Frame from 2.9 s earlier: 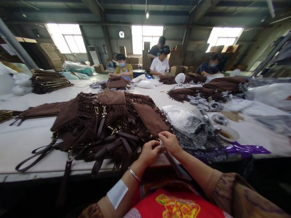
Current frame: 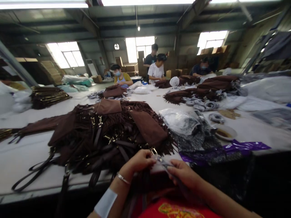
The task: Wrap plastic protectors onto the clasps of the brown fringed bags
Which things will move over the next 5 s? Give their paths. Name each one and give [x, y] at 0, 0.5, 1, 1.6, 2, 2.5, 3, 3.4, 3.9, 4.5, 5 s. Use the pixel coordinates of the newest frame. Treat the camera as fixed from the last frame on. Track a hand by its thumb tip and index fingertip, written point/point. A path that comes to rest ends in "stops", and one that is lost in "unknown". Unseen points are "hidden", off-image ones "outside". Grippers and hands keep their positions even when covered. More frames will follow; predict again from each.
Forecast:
long clear plastic sleeve: [162, 162] [166, 164] [161, 156] [158, 155] [158, 154] [158, 153] [160, 154] [159, 155] [161, 156] [164, 164] [163, 159]
left hand: [157, 163]/[153, 162] [154, 156]/[154, 157] [154, 153]/[158, 154] [152, 152]/[154, 151] [153, 149]/[155, 148] [153, 148]/[155, 147] [152, 148]/[155, 149] [152, 145]/[153, 146] [154, 149]/[154, 155] [160, 146]/[160, 149] [152, 130]/[154, 136]
right hand: [166, 169]/[168, 172] [169, 172]/[171, 174] [163, 152]/[160, 151] [158, 150]/[154, 144] [157, 146]/[154, 145] [156, 144]/[157, 146] [161, 162]/[163, 164] [159, 163]/[161, 165] [163, 165]/[166, 169] [163, 170]/[164, 174] [169, 170]/[168, 175]

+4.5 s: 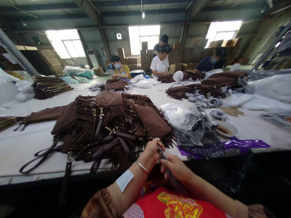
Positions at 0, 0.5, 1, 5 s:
brown fringed bag with wrist strap: [152, 121] [152, 115] [153, 115] [156, 122]
long clear plastic sleeve: [162, 155] [161, 150] [160, 147] [155, 147]
left hand: [159, 138]/[159, 141] [152, 122]/[153, 129] [151, 125]/[155, 130] [156, 152]/[157, 159]
right hand: [161, 160]/[162, 164] [166, 160]/[166, 165] [168, 164]/[170, 168] [218, 132]/[218, 136]

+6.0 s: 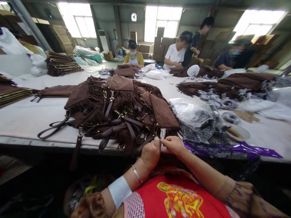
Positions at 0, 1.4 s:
long clear plastic sleeve: [162, 136] [161, 155]
left hand: [157, 145]/[159, 143] [163, 140]/[164, 146]

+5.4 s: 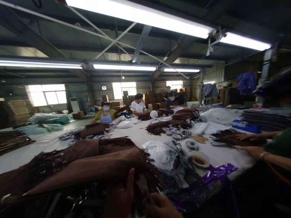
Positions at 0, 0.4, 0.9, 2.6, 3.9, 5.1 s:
brown fringed bag with wrist strap: [100, 170] [94, 201] [95, 206] [114, 183] [115, 179] hidden
long clear plastic sleeve: hidden [144, 193] [162, 189] stops
left hand: [135, 172]/[133, 169] [127, 191]/[134, 192] [117, 198]/[118, 197] [148, 203]/[148, 209] [147, 207]/[148, 207] unknown

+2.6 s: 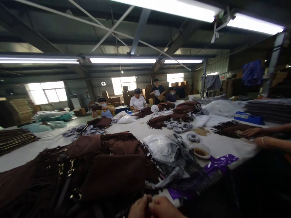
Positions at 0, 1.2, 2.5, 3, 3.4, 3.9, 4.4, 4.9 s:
white protective sheet: hidden hidden hidden hidden hidden [173, 205] [156, 206] [151, 205]
right hand: [148, 204]/[150, 214] [198, 150]/[200, 148] [187, 172]/[182, 170] [185, 173]/[183, 176] [185, 168]/[185, 172] [166, 202]/[169, 203] [147, 193]/[150, 193] [147, 190]/[149, 193]

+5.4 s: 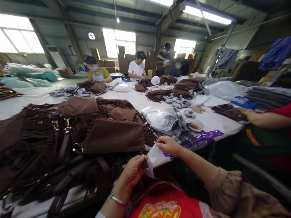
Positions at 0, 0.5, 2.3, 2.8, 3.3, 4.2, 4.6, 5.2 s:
small clear plastic protector: hidden hidden hidden hidden hidden [150, 160] [155, 165] [158, 170]
left hand: [146, 156]/[146, 159] [146, 155]/[147, 156] [144, 157]/[144, 157] [132, 134]/[136, 133] [143, 156]/[143, 160] [146, 157]/[148, 159] [146, 157]/[147, 159] [148, 153]/[148, 155]
right hand: [157, 145]/[156, 146] [155, 161]/[151, 161] [168, 124]/[165, 123] [159, 123]/[158, 125] [165, 122]/[164, 124] [152, 160]/[151, 163] [152, 157]/[154, 162] [156, 167]/[156, 169]

